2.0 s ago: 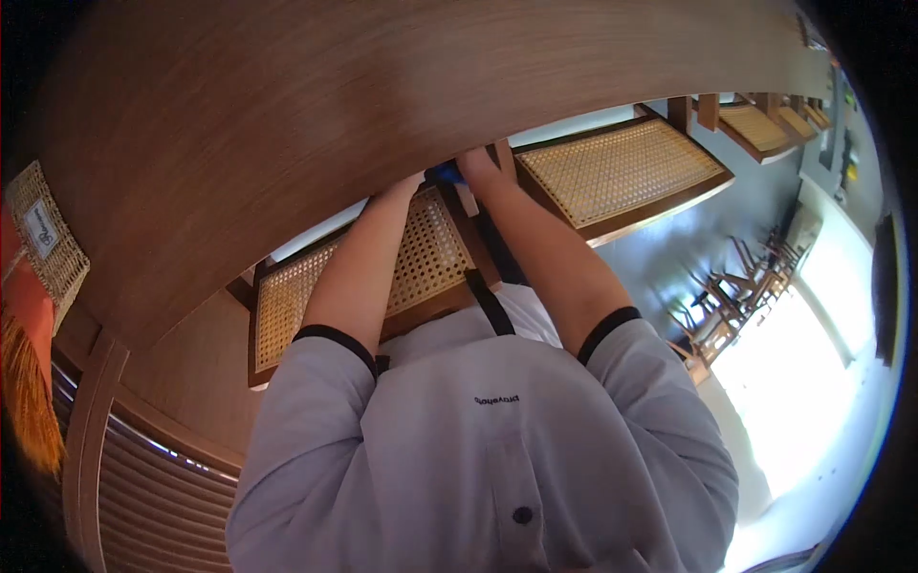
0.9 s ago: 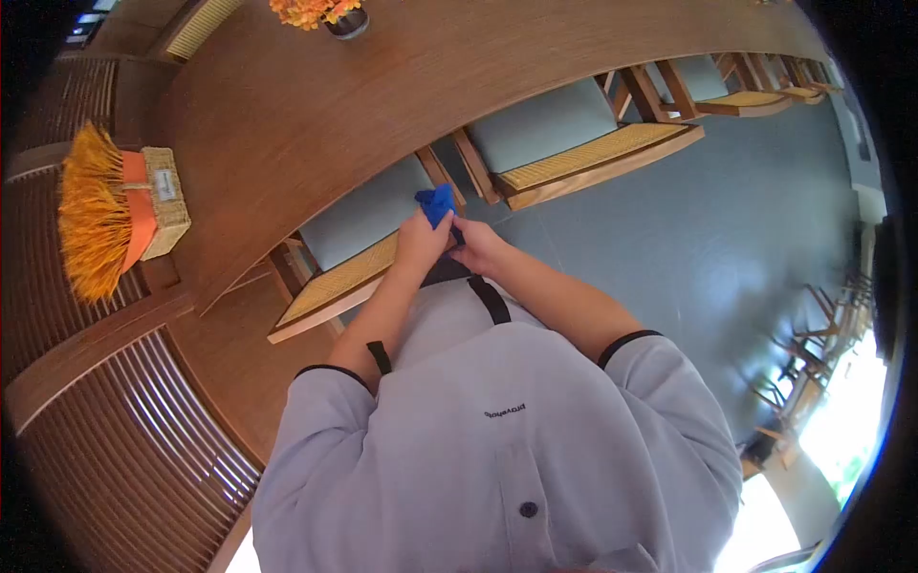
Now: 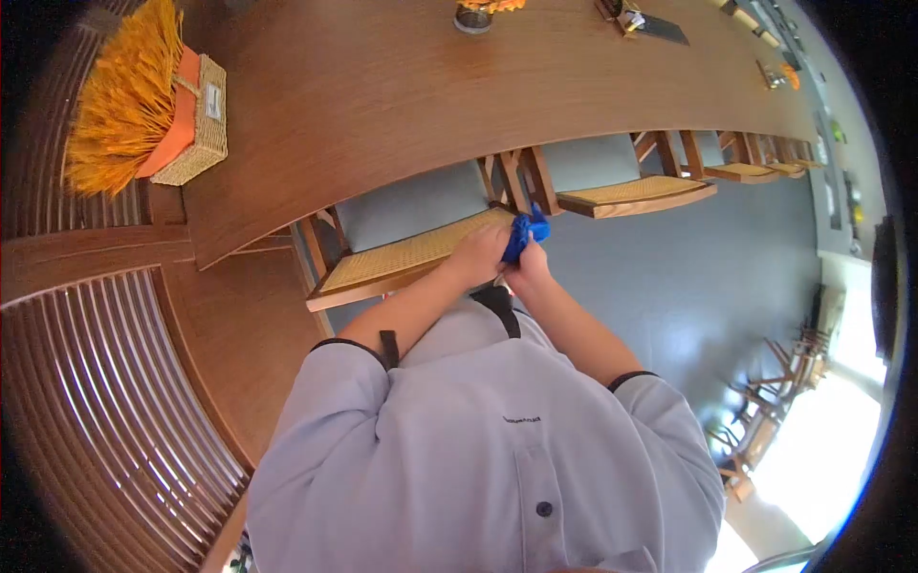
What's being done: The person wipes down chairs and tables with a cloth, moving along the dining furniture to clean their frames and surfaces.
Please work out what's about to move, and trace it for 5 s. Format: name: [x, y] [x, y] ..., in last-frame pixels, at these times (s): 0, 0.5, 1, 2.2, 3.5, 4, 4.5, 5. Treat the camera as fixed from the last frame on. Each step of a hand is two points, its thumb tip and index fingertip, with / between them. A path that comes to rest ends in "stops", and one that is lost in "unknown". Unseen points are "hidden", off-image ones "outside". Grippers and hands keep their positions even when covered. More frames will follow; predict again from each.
blue cleaning cloth: [525, 233] [428, 275] [409, 285] [398, 283] [313, 263] [323, 255] [323, 250] [324, 245]
left hand: [503, 261]/[509, 236] [403, 284]/[413, 264] [410, 313]/[401, 269] [375, 297]/[379, 278] [319, 273]/[312, 266] [330, 257]/[317, 252] [308, 213]/[304, 206] [315, 240]/[315, 227]
right hand: [530, 230]/[511, 224] [427, 260]/[417, 263] [405, 278]/[394, 278] [406, 268]/[389, 270] [313, 293]/[308, 283] [316, 267]/[335, 252] [308, 233]/[310, 223] [310, 249]/[313, 242]

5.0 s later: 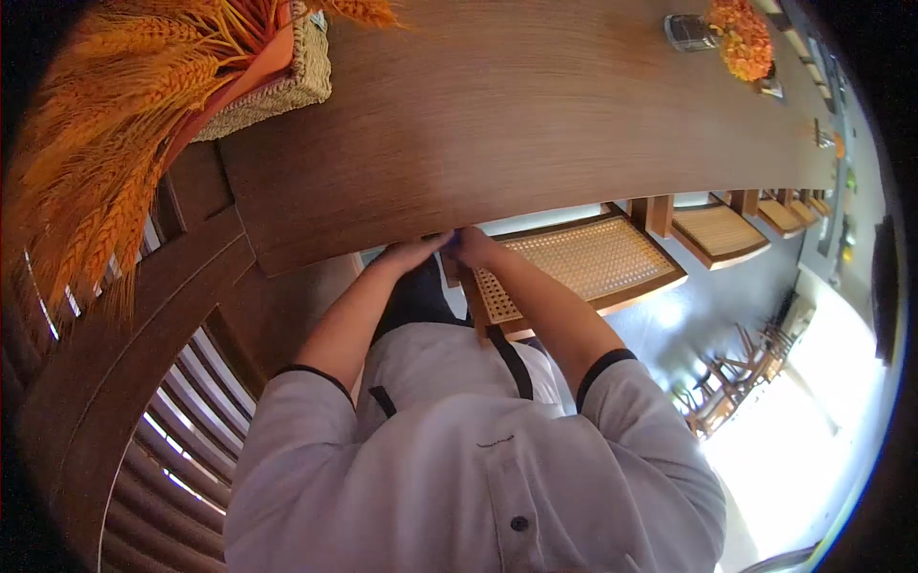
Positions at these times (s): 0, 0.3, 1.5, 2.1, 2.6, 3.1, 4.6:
blue cleaning cloth: [453, 239] [449, 242] [435, 251] hidden hidden [614, 355] [472, 557]
left hand: [447, 234]/[433, 208] [442, 214]/[423, 198] [417, 272]/[415, 253] [484, 327]/[484, 303] [561, 363]/[565, 347] [611, 362]/[613, 352] [477, 557]/[473, 554]
right hand: [438, 245]/[434, 230] [428, 225]/[425, 206] [718, 511]/[717, 502] outside outside outside [474, 561]/[470, 554]

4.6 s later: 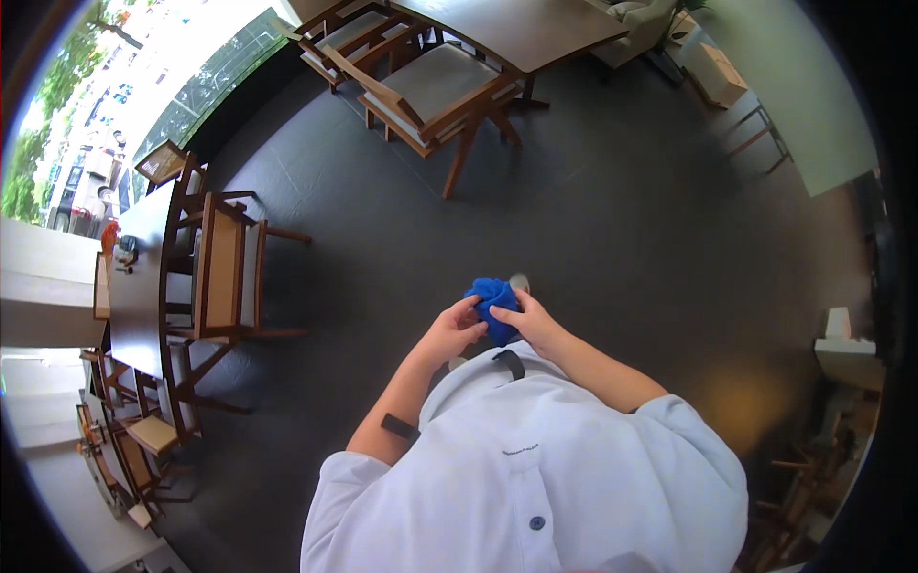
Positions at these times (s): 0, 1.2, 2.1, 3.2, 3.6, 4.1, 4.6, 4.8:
blue cleaning cloth: [493, 307] [415, 99] [448, 92] [445, 94] [444, 96] [487, 75] [447, 100] [440, 104]
left hand: [485, 323]/[483, 296] [391, 78]/[359, 84] [387, 78]/[360, 80] [401, 75]/[384, 62] [460, 109]/[444, 98] [486, 88]/[482, 79] [449, 115]/[444, 106] [452, 112]/[435, 109]
right hand: [493, 308]/[493, 295] [418, 111]/[416, 100] [450, 95]/[453, 89] [468, 90]/[476, 93] [453, 94]/[448, 91] [491, 80]/[496, 74] [455, 111]/[447, 97] [447, 106]/[438, 101]

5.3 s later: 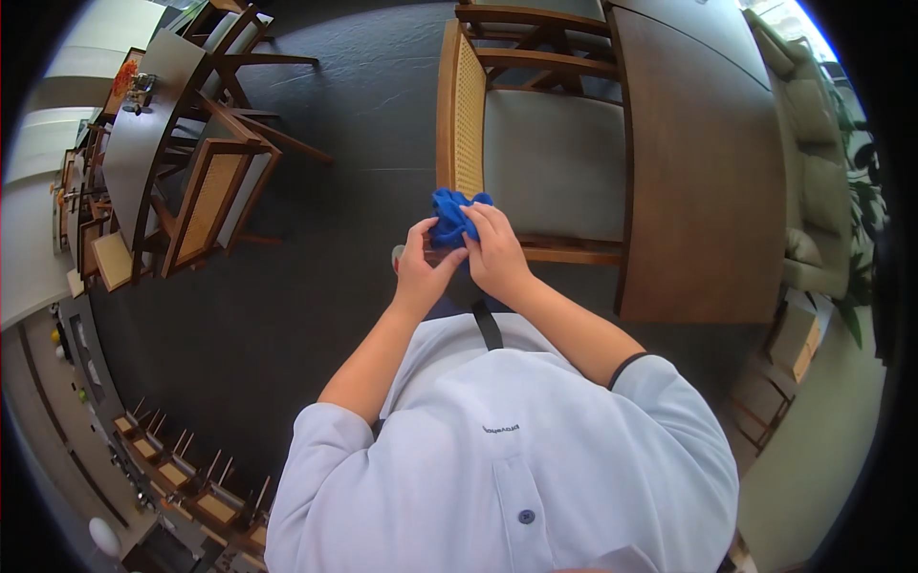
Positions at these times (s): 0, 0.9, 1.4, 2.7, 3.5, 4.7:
blue cleaning cloth: [455, 216] [442, 158] [446, 70] [461, 47] [484, 17] [532, 39]
left hand: [464, 252]/[437, 219] [427, 190]/[426, 190] [428, 104]/[429, 106] [436, 65]/[437, 69] [470, 34]/[470, 33] [518, 48]/[519, 48]
right hand: [470, 239]/[465, 211] [428, 170]/[451, 143] [432, 78]/[454, 54] [447, 47]/[467, 47] [473, 21]/[481, 21] [531, 34]/[537, 37]

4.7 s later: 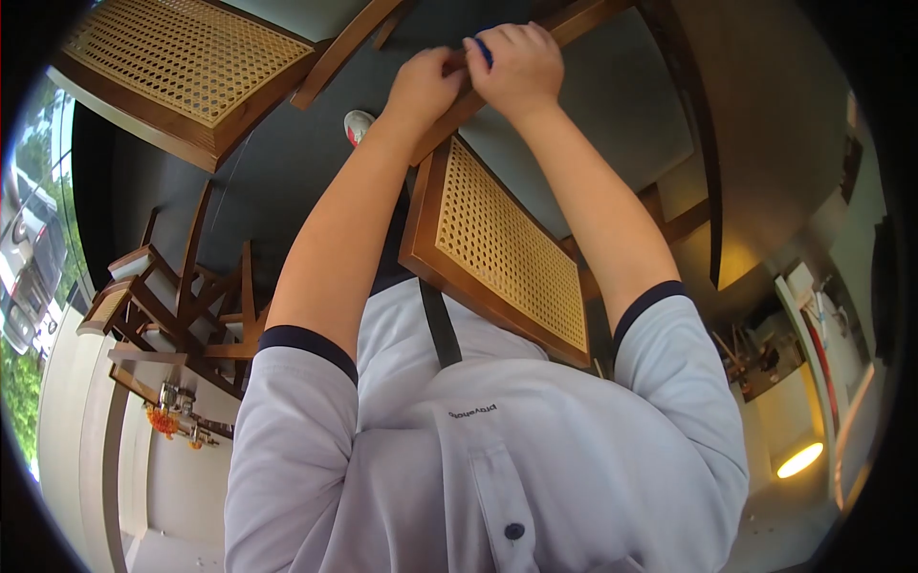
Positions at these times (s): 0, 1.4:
blue cleaning cloth: [482, 53] [558, 15]
left hand: [463, 70]/[456, 59] [501, 36]/[478, 58]
right hand: [471, 45]/[484, 41] outside

